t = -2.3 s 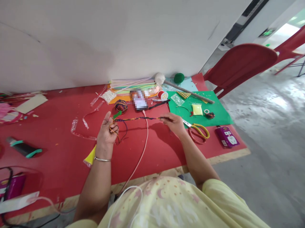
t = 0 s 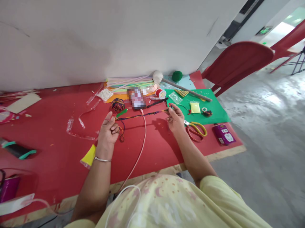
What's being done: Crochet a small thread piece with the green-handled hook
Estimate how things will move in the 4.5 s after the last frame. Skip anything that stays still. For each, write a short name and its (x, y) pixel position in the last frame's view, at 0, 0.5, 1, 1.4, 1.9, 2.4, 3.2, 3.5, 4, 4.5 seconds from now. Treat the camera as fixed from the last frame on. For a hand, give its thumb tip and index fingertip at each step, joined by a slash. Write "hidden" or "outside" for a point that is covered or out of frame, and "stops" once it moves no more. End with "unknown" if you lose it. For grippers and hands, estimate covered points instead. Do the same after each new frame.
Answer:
green-handled crochet hook: (121, 113) (137, 119) (144, 125) (145, 123) (145, 123) (149, 121) (148, 126) (148, 127) (151, 122) (159, 139)
multicolored thread piece: (140, 115) (132, 126) (130, 127) (130, 126) (131, 123) (133, 122) (133, 131) (133, 132) (135, 127) (122, 138)
left hand: (116, 119)/(112, 114) (128, 121)/(122, 112) (129, 124)/(123, 107) (132, 122)/(127, 106) (132, 117)/(127, 105) (132, 118)/(128, 107) (135, 126)/(138, 113) (137, 126)/(138, 113) (140, 127)/(138, 113) (136, 136)/(138, 125)
right hand: (169, 109)/(171, 104) (148, 126)/(150, 119) (135, 126)/(135, 128) (137, 123)/(138, 126) (136, 122)/(137, 122) (138, 117)/(137, 120) (137, 129)/(137, 132) (136, 131)/(137, 133) (138, 121)/(138, 124) (141, 136)/(140, 142)

